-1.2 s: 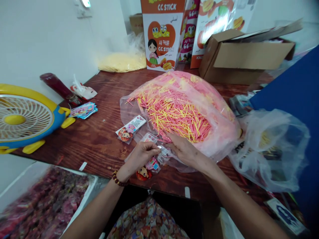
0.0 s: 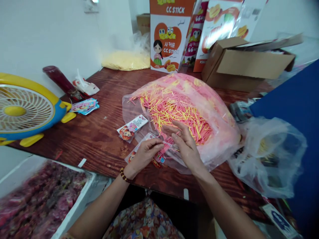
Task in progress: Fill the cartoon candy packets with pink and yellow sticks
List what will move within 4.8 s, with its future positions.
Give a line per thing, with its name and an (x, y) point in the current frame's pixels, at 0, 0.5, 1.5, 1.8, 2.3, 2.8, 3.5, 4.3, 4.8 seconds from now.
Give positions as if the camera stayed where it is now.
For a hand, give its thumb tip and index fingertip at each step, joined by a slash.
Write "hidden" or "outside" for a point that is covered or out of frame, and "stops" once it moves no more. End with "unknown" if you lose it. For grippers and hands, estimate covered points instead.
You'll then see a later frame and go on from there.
clear cartoon candy packet: (161, 153) (159, 144) (149, 151) stops
clear cartoon candy packet: (133, 127) (133, 127) (133, 127) (136, 125) (136, 125) (133, 129) (131, 130) (128, 131) (129, 134)
bunch of pink and yellow sticks: (167, 144) (163, 141) (146, 148) stops
bunch of pink and yellow sticks: hidden hidden hidden hidden hidden hidden (204, 126) (178, 149) (188, 143)
left hand: (164, 145)/(165, 148) (159, 138)/(162, 138) (138, 133)/(139, 130) (136, 124)/(131, 121) (135, 123)/(132, 119) (131, 122)/(132, 123) unknown
right hand: (172, 134)/(170, 122) (172, 138)/(172, 140) (173, 135)/(172, 139) (206, 134)/(204, 136) (202, 134)/(200, 135) (206, 133)/(205, 135) (199, 124)/(200, 128) (182, 151)/(179, 150) (185, 146)/(184, 148)

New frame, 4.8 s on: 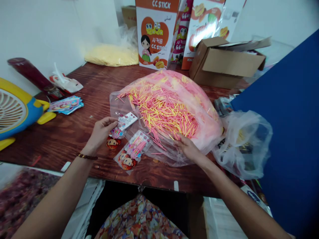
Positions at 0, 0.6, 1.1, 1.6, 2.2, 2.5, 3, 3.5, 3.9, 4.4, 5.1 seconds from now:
clear cartoon candy packet: (117, 132) (117, 134) (118, 136) (142, 159) (140, 164) (142, 163) (145, 160) (145, 158) (147, 155) (151, 148) (133, 149)
bunch of pink and yellow sticks: (176, 137) (168, 143) (171, 143) (176, 138) (157, 139) (155, 140) (174, 131) (166, 134) (163, 136) (154, 142) (139, 139)
left hand: (119, 123)/(118, 122) (120, 123)/(120, 124) (127, 125)/(124, 126) (152, 145)/(147, 149) (149, 149)/(146, 155) (150, 152)/(148, 156) (150, 151)/(150, 157) (150, 149)/(152, 151) (151, 147)/(153, 149) (152, 140)/(154, 141) (136, 131)/(138, 133)
right hand: (174, 141)/(173, 143) (167, 143)/(165, 145) (167, 140)/(168, 141) (171, 135)/(171, 138) (156, 144)/(150, 138) (154, 146)/(151, 144) (168, 127)/(166, 128) (167, 126)/(164, 130) (164, 128)/(159, 132) (159, 131)/(155, 121) (148, 130)/(150, 134)

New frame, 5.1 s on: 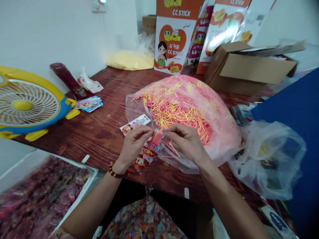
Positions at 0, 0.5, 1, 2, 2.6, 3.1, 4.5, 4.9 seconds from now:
clear cartoon candy packet: (135, 124) (135, 124) (135, 124) (135, 125) (131, 126) (136, 129) (159, 155) (160, 161)
bunch of pink and yellow sticks: (154, 141) (150, 147) (150, 148) (150, 148) (150, 148) (150, 148) hidden hidden
bunch of pink and yellow sticks: hidden hidden hidden hidden (191, 136) (184, 142) (185, 144) (184, 147)
left hand: (153, 134)/(154, 136) (144, 138)/(145, 136) (139, 123)/(136, 119) (133, 119)/(131, 120) (128, 118)/(130, 119) (134, 122)/(133, 120) (165, 143)/(160, 144) (164, 151)/(160, 151)
right hand: (164, 134)/(166, 138) (163, 139)/(163, 140) (205, 137)/(205, 138) (207, 132)/(206, 136) (185, 133)/(188, 135) (181, 143)/(180, 143) (182, 144)/(179, 142) (182, 148)/(176, 146)

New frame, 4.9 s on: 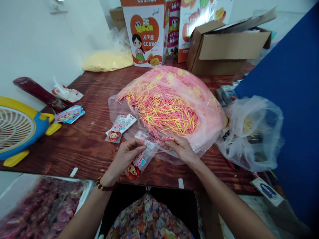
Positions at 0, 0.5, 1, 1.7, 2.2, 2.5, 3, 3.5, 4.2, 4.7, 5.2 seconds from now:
clear cartoon candy packet: (141, 159) (136, 160) (133, 158) (134, 162) (132, 160) (130, 158) (132, 158) (137, 164) (141, 163) (142, 157) (143, 148)
bunch of pink and yellow sticks: (167, 139) (166, 140) (166, 143) (164, 142) (159, 140) (154, 135) (154, 135) (153, 136) (160, 129) (153, 135) (146, 142)
left hand: (148, 148)/(145, 149) (142, 147)/(139, 150) (138, 146)/(136, 150) (140, 147)/(137, 152) (135, 146)/(132, 149) (133, 147)/(130, 150) (137, 148)/(134, 150) (146, 150)/(143, 154) (145, 150)/(145, 156) (145, 146)/(147, 150) (146, 138)/(147, 138)
right hand: (165, 142)/(161, 140) (164, 142)/(160, 141) (164, 144)/(158, 143) (162, 144)/(157, 142) (161, 145)/(156, 146) (157, 142)/(153, 143) (155, 143)/(153, 143) (151, 139)/(150, 141) (160, 118)/(158, 120) (149, 129)/(145, 132) (149, 133)/(144, 126)

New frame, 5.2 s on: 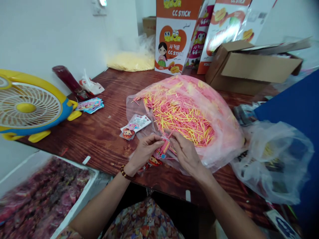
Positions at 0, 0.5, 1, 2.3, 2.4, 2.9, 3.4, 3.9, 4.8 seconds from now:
clear cartoon candy packet: (160, 151) (162, 147) (158, 145) (142, 144) (144, 147) (146, 154) stops
bunch of pink and yellow sticks: (165, 146) (166, 142) (161, 140) (145, 139) (148, 142) (151, 149) stops
left hand: (165, 142)/(165, 143) (165, 138)/(165, 139) (159, 134)/(161, 133) (145, 141)/(144, 138) (146, 144)/(145, 139) (137, 131)/(134, 125) (137, 125)/(132, 119) (136, 124)/(132, 119) (131, 119)/(131, 119)
right hand: (171, 139)/(165, 130) (176, 136)/(172, 132) (171, 131)/(171, 134) (151, 133)/(154, 136) (153, 137)/(155, 136) (193, 134)/(190, 135) (209, 134)/(207, 137) (186, 134)/(186, 134) (185, 134)/(183, 135)

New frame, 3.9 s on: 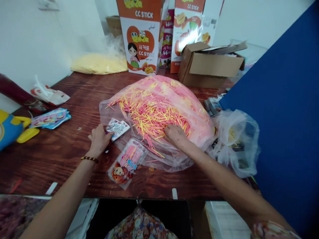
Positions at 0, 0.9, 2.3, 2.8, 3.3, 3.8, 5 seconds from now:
clear cartoon candy packet: (112, 130) (106, 136) (116, 146) (114, 148) (112, 151) (131, 171) (125, 176)
bunch of mostly yellow sticks: hidden hidden (169, 146) (166, 149) (170, 146) (164, 145) (157, 157)
left hand: (113, 131)/(108, 127) (105, 127)/(106, 127) (115, 138)/(115, 134) (113, 141)/(113, 136) (113, 141)/(110, 139) (137, 156)/(135, 157) (132, 159)/(129, 161)
right hand: (165, 134)/(166, 133) (164, 133)/(163, 134) (164, 146)/(165, 145) (162, 149)/(162, 149) (165, 144)/(164, 143) (159, 144)/(157, 142) (154, 158)/(147, 158)

